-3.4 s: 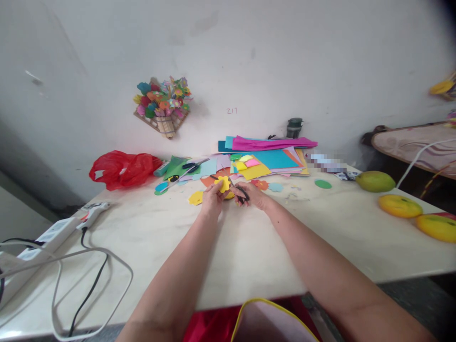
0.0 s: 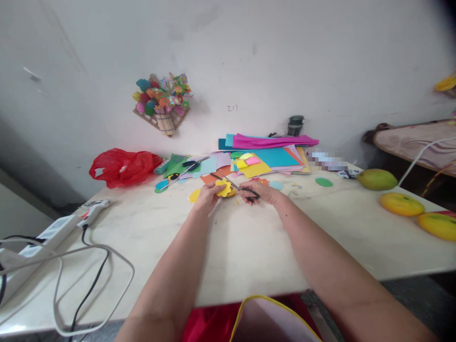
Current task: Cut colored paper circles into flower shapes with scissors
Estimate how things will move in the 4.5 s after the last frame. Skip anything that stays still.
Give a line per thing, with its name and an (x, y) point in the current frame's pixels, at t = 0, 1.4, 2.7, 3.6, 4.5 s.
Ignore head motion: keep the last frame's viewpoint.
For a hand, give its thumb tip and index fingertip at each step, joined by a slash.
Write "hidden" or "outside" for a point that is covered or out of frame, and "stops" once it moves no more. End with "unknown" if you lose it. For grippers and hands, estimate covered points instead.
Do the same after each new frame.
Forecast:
black-handled scissors: (239, 189) (239, 188) (240, 189) (239, 190) (240, 178)
right hand: (236, 193)/(242, 196) (235, 194)/(241, 198) (237, 195)/(244, 199) (235, 194)/(241, 198) (231, 185)/(235, 178)

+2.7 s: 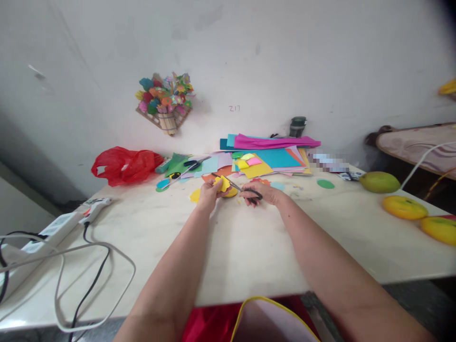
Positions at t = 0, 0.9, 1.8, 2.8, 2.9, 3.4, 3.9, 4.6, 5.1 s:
black-handled scissors: (242, 189) (240, 190) (241, 179) (241, 186) stops
right hand: (238, 195)/(245, 200) (236, 194)/(243, 198) (232, 185)/(237, 178) (235, 190)/(241, 194) (235, 191)/(240, 195) stops

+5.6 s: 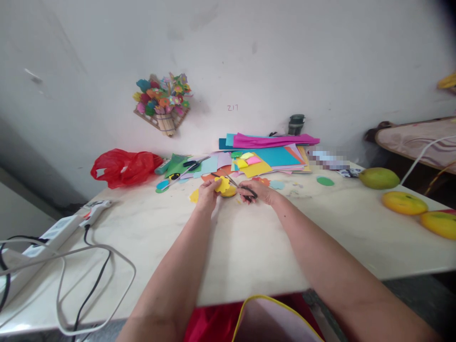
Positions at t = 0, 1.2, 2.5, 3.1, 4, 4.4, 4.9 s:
yellow paper flower: (223, 183) (232, 187) (221, 178) stops
left hand: (222, 180)/(217, 183) (236, 190)/(232, 186) (222, 182)/(223, 180) stops
right hand: (235, 193)/(241, 195) (241, 187)/(239, 178) (233, 194)/(238, 195) stops

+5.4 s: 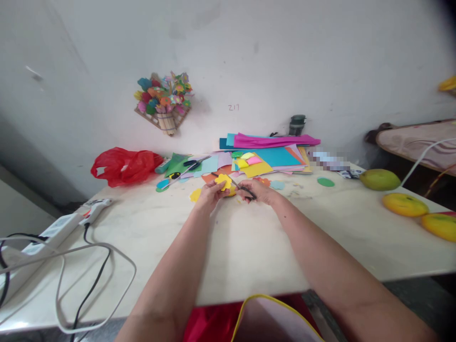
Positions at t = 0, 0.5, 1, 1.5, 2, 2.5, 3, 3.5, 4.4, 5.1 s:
yellow paper flower: (224, 181) (226, 183) (226, 182) (225, 183) (223, 183) (223, 184) (223, 184) (223, 185) (228, 182) (230, 188)
black-handled scissors: (240, 188) (241, 188) (241, 187) (241, 187) (241, 188) (241, 188) (241, 188) (241, 189) (242, 181) (241, 178)
right hand: (234, 194)/(236, 193) (236, 193)/(236, 192) (235, 191)/(239, 191) (236, 191)/(241, 194) (235, 194)/(242, 196) (236, 194)/(242, 195) (236, 194)/(240, 195) (236, 195)/(240, 195) (233, 188)/(237, 181) (236, 185)/(238, 178)

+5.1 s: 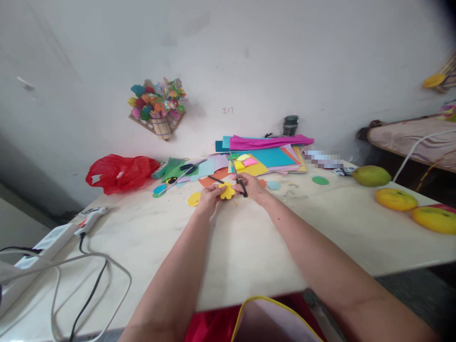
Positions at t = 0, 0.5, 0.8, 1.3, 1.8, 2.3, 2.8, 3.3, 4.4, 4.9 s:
black-handled scissors: (237, 181) (236, 188) stops
right hand: (232, 188)/(234, 180) (232, 195)/(237, 196) stops

